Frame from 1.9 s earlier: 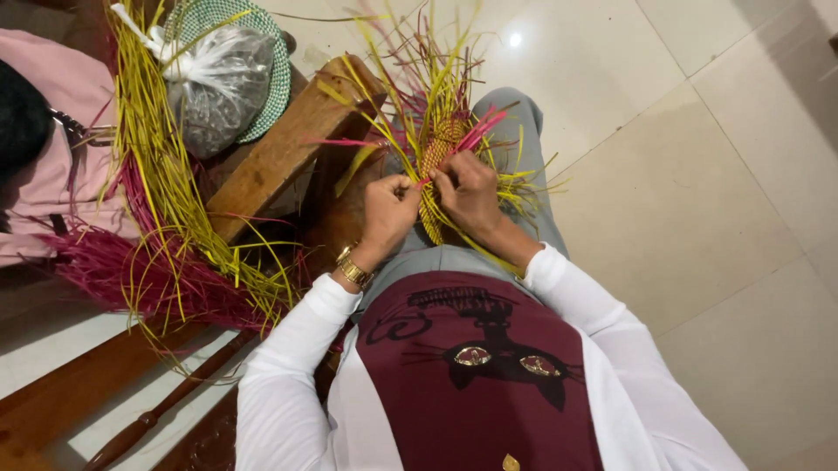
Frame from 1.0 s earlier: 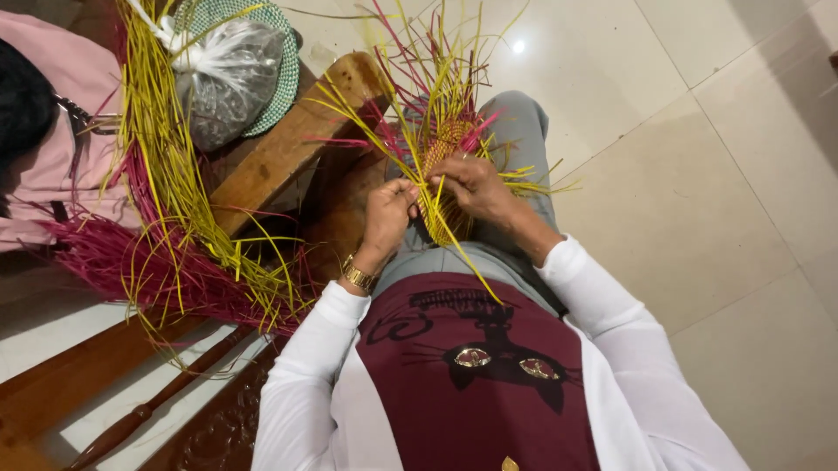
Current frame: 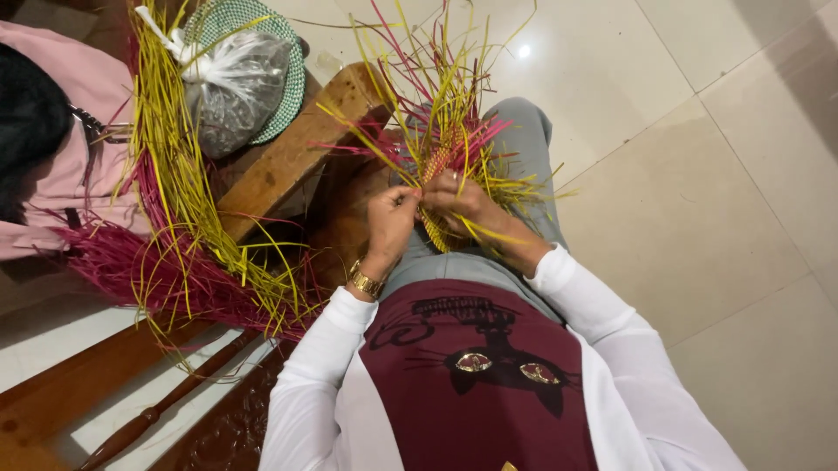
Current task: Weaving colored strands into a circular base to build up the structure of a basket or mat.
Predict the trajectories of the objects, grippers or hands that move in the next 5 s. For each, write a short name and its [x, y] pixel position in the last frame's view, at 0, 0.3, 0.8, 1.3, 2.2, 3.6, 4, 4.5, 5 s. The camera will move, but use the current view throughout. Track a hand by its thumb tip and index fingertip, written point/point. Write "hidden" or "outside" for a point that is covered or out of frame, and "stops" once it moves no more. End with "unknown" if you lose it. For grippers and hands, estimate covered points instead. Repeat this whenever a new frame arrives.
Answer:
partly woven yellow and pink straw piece: [443, 162] [457, 149] [446, 159] [452, 140] [443, 154] stops
left hand: [417, 195]/[423, 193] [417, 200]/[422, 190] [409, 197]/[420, 192] [419, 188]/[419, 190] [415, 185]/[418, 192] [425, 191]/[422, 187] [413, 180]/[421, 185] [409, 189]/[413, 190] [405, 183]/[408, 194]
right hand: [428, 200]/[421, 205] [422, 177]/[418, 174] [428, 197]/[423, 200] [422, 182]/[418, 176] [435, 197]/[438, 201] [433, 191]/[422, 181] [404, 208]/[396, 212] [417, 203]/[411, 192] [433, 199]/[421, 205]

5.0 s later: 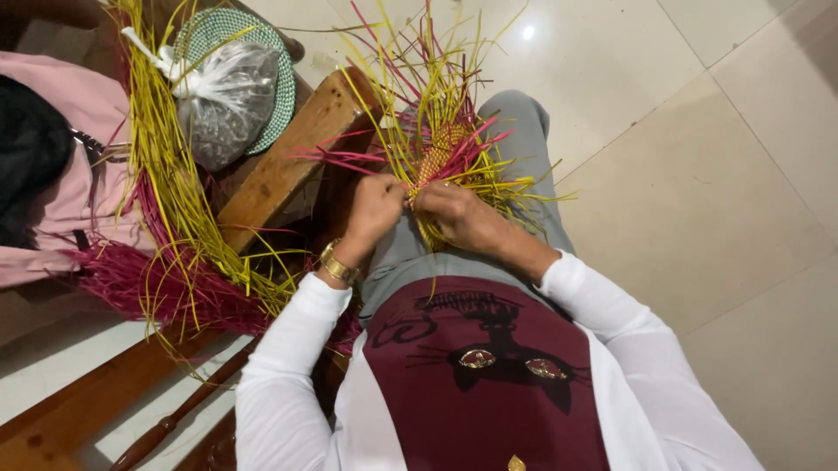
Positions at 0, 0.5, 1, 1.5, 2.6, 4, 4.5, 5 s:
partly woven yellow and pink straw piece: [439, 160] [436, 160] [441, 150] [439, 153] [449, 144] [439, 155] [437, 169] [430, 176]
left hand: [401, 187]/[405, 198] [404, 182]/[415, 192] [406, 193]/[414, 193] [410, 199]/[416, 193] [415, 201]/[421, 194] [413, 212]/[423, 214] [418, 213]/[421, 211] [418, 210]/[415, 210]
right hand: [427, 202]/[415, 209] [425, 173]/[438, 180] [414, 190]/[410, 190] [417, 196]/[409, 181] [423, 187]/[414, 176] [416, 192]/[414, 199] [419, 212]/[416, 207] [437, 260]/[440, 268]

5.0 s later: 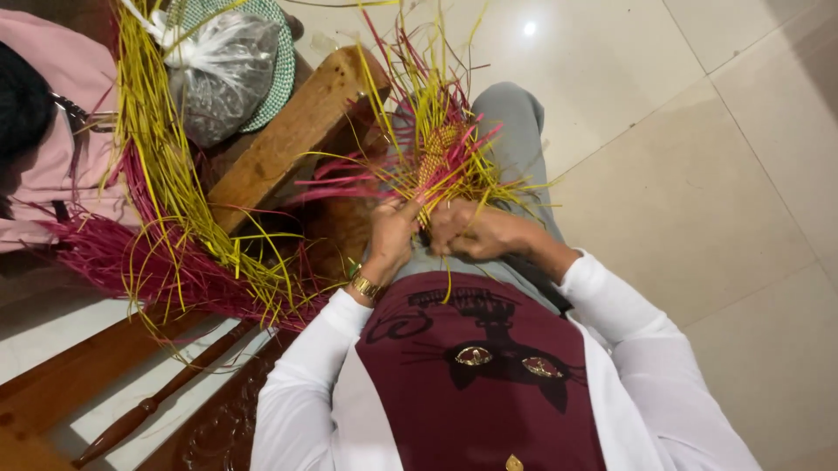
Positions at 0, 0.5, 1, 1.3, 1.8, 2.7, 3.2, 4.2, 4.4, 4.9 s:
partly woven yellow and pink straw piece: [436, 162] [444, 157] [443, 154] [442, 151] [440, 155] [445, 150] [438, 148] [441, 156] [454, 145] [443, 156]
left hand: [421, 197]/[417, 197] [421, 210]/[430, 204] [411, 197]/[415, 202] [414, 200]/[417, 195] [402, 184]/[408, 194] [410, 200]/[419, 193] [410, 199]/[413, 191] [418, 192]/[424, 192] [433, 197]/[432, 194] [413, 185]/[419, 187]
right hand: [441, 249]/[443, 257] [425, 201]/[426, 201] [419, 201]/[412, 194] [418, 194]/[417, 188] [404, 205]/[408, 190] [421, 189]/[420, 192] [419, 190]/[413, 180] [432, 199]/[425, 198] [418, 176]/[414, 176] [422, 204]/[423, 208]

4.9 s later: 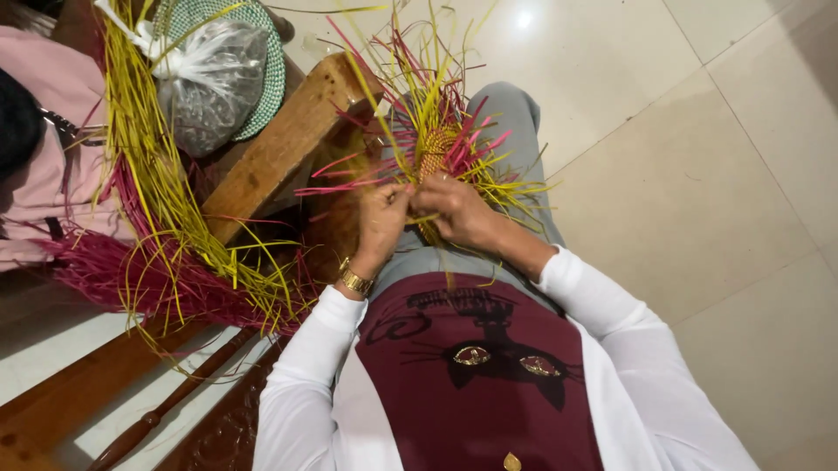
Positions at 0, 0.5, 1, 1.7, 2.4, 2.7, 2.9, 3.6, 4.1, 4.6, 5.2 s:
left hand: [409, 189]/[415, 191] [417, 195]/[423, 209] [417, 197]/[419, 200] [422, 196]/[420, 202] [431, 202]/[425, 200] [422, 207]/[427, 189] [419, 189]/[413, 188] [410, 201]/[417, 206] [408, 202]/[418, 208] [411, 194]/[413, 200] [407, 192]/[408, 208]
right hand: [417, 209]/[418, 212] [421, 171]/[422, 178] [421, 196]/[420, 186] [427, 207]/[426, 198] [430, 205]/[424, 193] [431, 202]/[427, 198] [399, 242]/[399, 247] [423, 187]/[422, 187] [413, 204]/[411, 195] [426, 212]/[429, 207] [411, 204]/[421, 196]

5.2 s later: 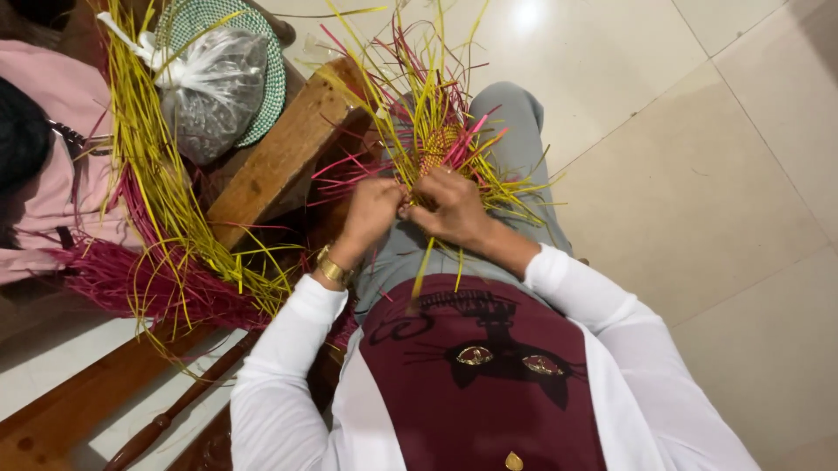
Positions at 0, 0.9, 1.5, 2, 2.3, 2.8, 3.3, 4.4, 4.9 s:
left hand: [402, 191]/[404, 207] [408, 200]/[416, 198] [408, 198]/[415, 194] [412, 198]/[419, 193] [403, 200]/[414, 193] [404, 198]/[415, 188] [414, 201]/[421, 193] [409, 187]/[410, 192] [414, 190]/[406, 184]
right hand: [405, 203]/[415, 195] [410, 188]/[411, 188] [413, 194]/[410, 185] [418, 175]/[409, 173] [415, 204]/[411, 196] [420, 189]/[419, 189] [409, 183]/[403, 179] [414, 213]/[419, 216] [545, 120]/[543, 108]

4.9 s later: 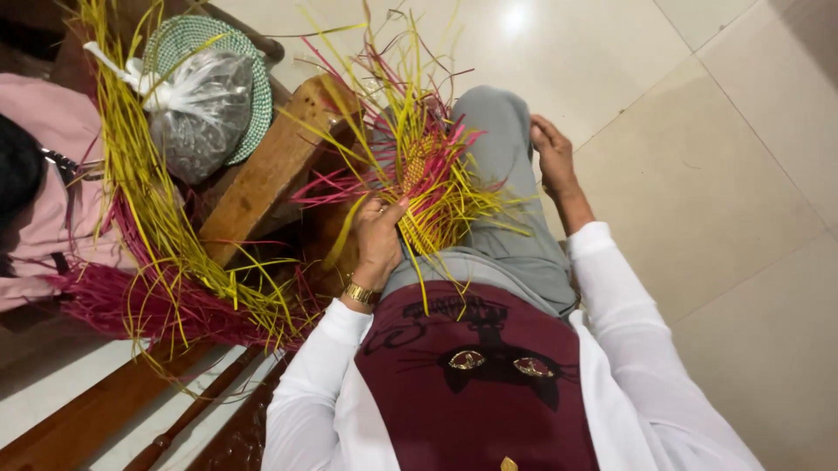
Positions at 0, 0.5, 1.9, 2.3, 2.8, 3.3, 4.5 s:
partly woven yellow and pink straw piece: [422, 173] [420, 176] [426, 157] [423, 156] [426, 160] [423, 161] [420, 156]
right hand: [532, 126]/[530, 114] [547, 174]/[553, 171] [411, 198]/[403, 193] [405, 187]/[408, 190] [390, 200]/[389, 193] [413, 191]/[418, 194] [401, 198]/[402, 200]

